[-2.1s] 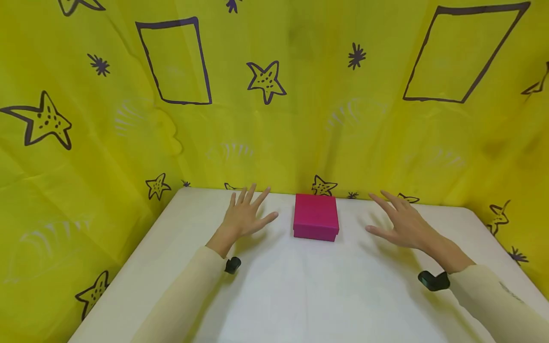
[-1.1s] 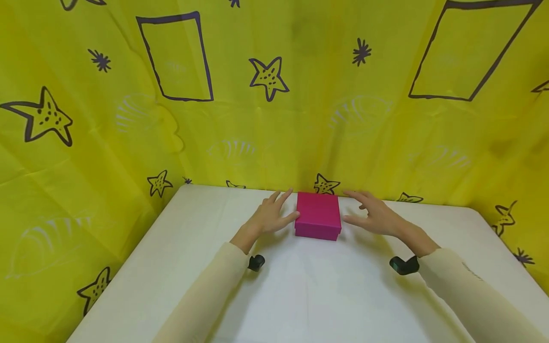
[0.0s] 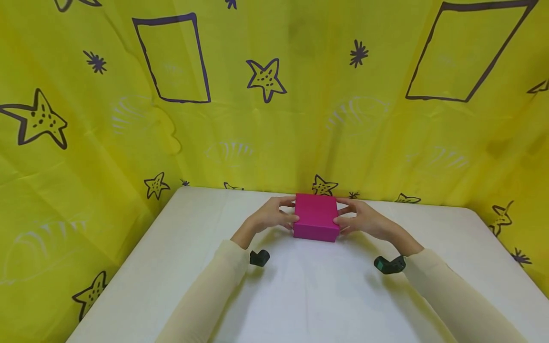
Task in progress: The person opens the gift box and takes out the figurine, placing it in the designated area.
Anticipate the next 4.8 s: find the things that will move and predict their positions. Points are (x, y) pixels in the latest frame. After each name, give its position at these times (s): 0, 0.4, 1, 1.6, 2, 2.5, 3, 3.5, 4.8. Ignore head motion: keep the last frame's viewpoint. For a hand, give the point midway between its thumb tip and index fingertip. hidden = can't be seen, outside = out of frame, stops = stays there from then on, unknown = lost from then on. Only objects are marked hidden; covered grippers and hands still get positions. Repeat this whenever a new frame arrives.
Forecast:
pink gift box lid: (316, 212) (316, 213) (316, 213) (317, 208) (318, 201) (319, 195) (318, 191) (318, 187) (317, 186)
left hand: (303, 208) (304, 209) (305, 208) (304, 203) (304, 197) (303, 193) (302, 190) (302, 186) (300, 184)
right hand: (339, 211) (339, 211) (338, 211) (340, 206) (343, 199) (343, 193) (343, 189) (341, 185) (344, 183)

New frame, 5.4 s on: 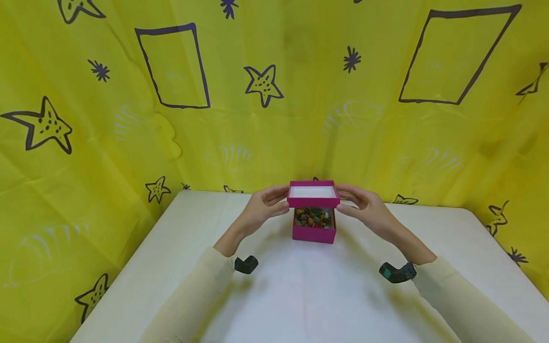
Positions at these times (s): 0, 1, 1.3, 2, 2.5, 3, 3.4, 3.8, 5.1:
pink gift box lid: (313, 193) (294, 200) (281, 201) (252, 208) (241, 213) (235, 219) (232, 224) (231, 228) (231, 230)
left hand: (293, 196) (275, 203) (263, 206) (236, 213) (224, 218) (218, 223) (216, 227) (215, 232) (216, 234)
right hand: (340, 197) (321, 206) (308, 207) (278, 211) (265, 216) (258, 222) (255, 228) (253, 232) (253, 234)

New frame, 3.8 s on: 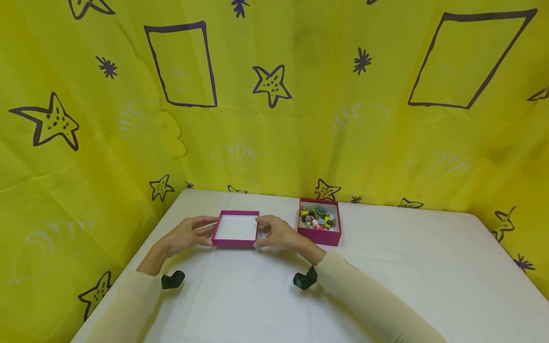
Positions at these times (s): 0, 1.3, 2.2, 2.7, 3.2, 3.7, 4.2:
left hand: (219, 232) (220, 234) (217, 220) (221, 216) (234, 211) (254, 208) (272, 207)
right hand: (258, 233) (258, 235) (261, 228) (267, 224) (285, 221) (308, 216) (321, 214)

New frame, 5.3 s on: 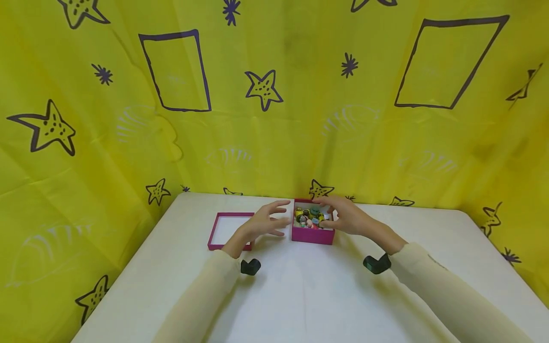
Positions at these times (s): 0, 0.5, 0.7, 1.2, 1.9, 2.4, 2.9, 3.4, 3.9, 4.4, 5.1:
right hand: (321, 214) (317, 218) (313, 219) (309, 223) (306, 226) (305, 228) (305, 229) (303, 228) (304, 228) (306, 225) (311, 217)

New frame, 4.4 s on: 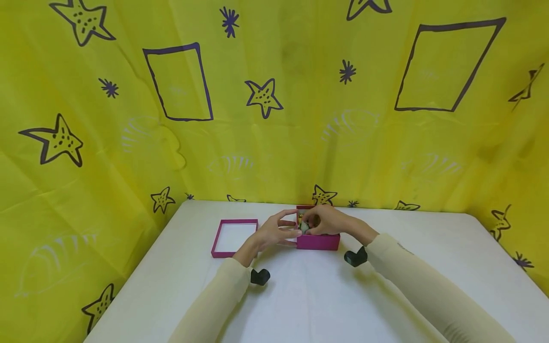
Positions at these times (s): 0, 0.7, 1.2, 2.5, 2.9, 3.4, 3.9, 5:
small pale yellow figurine: (305, 226) (309, 219) (316, 214) (345, 210) (354, 213) (359, 220) (363, 233) (361, 240)
right hand: (309, 231) (314, 222) (320, 219) (349, 214) (358, 217) (364, 225) (368, 236) (367, 243)

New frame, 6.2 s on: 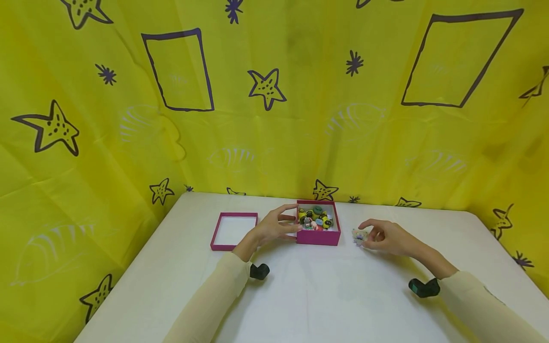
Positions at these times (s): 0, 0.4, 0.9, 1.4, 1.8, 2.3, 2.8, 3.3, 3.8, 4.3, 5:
right hand: (367, 239) (368, 237) (369, 230) (365, 220) (359, 216) (343, 211) (326, 211) (318, 218) (316, 223) (316, 227) (317, 229)

